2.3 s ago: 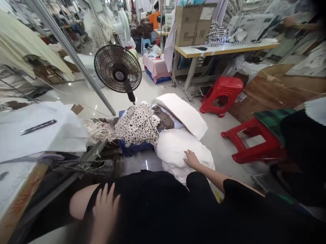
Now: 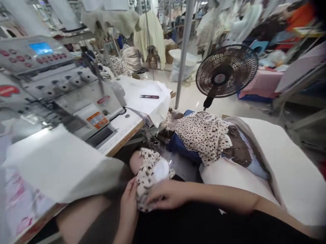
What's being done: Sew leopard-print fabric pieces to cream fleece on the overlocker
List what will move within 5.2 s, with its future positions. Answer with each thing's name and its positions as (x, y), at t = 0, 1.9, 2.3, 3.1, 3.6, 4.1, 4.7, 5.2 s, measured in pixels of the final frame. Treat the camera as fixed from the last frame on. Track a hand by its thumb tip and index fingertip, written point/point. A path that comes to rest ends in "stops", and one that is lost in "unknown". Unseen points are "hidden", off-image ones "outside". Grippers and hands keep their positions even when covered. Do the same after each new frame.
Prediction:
leopard-print fabric piece with white-trimmed ears: (151, 178) (123, 160) (150, 177) (150, 179) (149, 181) (148, 180) (147, 183) (145, 181)
right hand: (153, 204)/(147, 200) (158, 129)/(147, 124) (184, 185)/(173, 184) (176, 177)/(173, 172) (178, 180)/(174, 170) (180, 182)/(180, 171) (155, 200)/(155, 197) (91, 209)/(89, 198)

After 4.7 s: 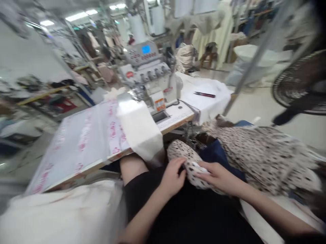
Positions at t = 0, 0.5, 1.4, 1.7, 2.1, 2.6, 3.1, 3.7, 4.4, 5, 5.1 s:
leopard-print fabric piece with white-trimmed ears: (190, 164) (190, 162) (135, 154) (135, 143) (141, 138) (140, 133) (141, 132) (141, 128) (142, 126) (137, 126) (136, 127)
left hand: (183, 170)/(187, 159) (169, 162)/(173, 155) (130, 105)/(130, 109) (127, 103)/(128, 107) (136, 101)/(135, 105) (136, 103)/(134, 109) (137, 103)/(134, 107) (136, 101)/(134, 105) (134, 101)/(133, 104) (130, 100)/(129, 103) (128, 98)/(129, 100)
right hand: (199, 176)/(197, 176) (158, 156)/(156, 150) (167, 156)/(162, 156) (148, 131)/(146, 125) (152, 127)/(158, 129) (147, 138)/(157, 139) (147, 135)/(157, 138) (147, 131)/(155, 134) (152, 128)/(163, 128) (153, 132)/(160, 135) (151, 126)/(158, 130)

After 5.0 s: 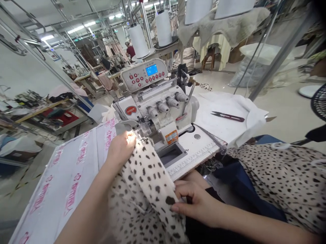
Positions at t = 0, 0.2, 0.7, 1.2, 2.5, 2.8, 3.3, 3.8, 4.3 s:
leopard-print fabric piece with white-trimmed ears: (145, 193) (143, 194) (137, 190) (134, 181) (117, 166) (113, 177) (134, 198) (136, 201) (139, 211)
cream fleece piece: hidden hidden hidden hidden (161, 185) (160, 188) (171, 201) (174, 220) (183, 228)
left hand: (131, 138)/(130, 142) (128, 133)/(130, 134) (126, 123)/(127, 121) (120, 116)/(116, 109) (116, 200)/(113, 192) (77, 230)/(82, 218) outside outside outside
right hand: (172, 210)/(183, 211) (169, 201)/(180, 204) (157, 177)/(168, 178) (152, 162)/(155, 162) (170, 224)/(168, 215) (175, 230)/(169, 215) outside outside outside

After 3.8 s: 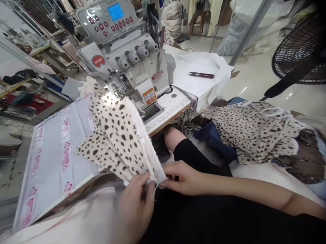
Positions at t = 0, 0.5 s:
left hand: (150, 183)/(151, 176) (151, 188)/(152, 184)

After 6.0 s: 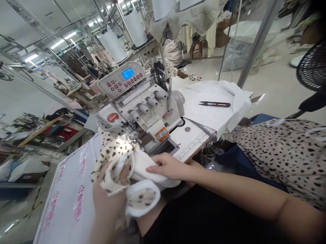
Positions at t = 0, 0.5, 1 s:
cream fleece piece: (149, 169) (149, 169) (159, 177)
left hand: (127, 165)/(118, 161) (123, 161)/(116, 156) (141, 174)/(141, 159)
right hand: (147, 170)/(151, 171) (147, 179)/(143, 168) (151, 176)/(154, 179)

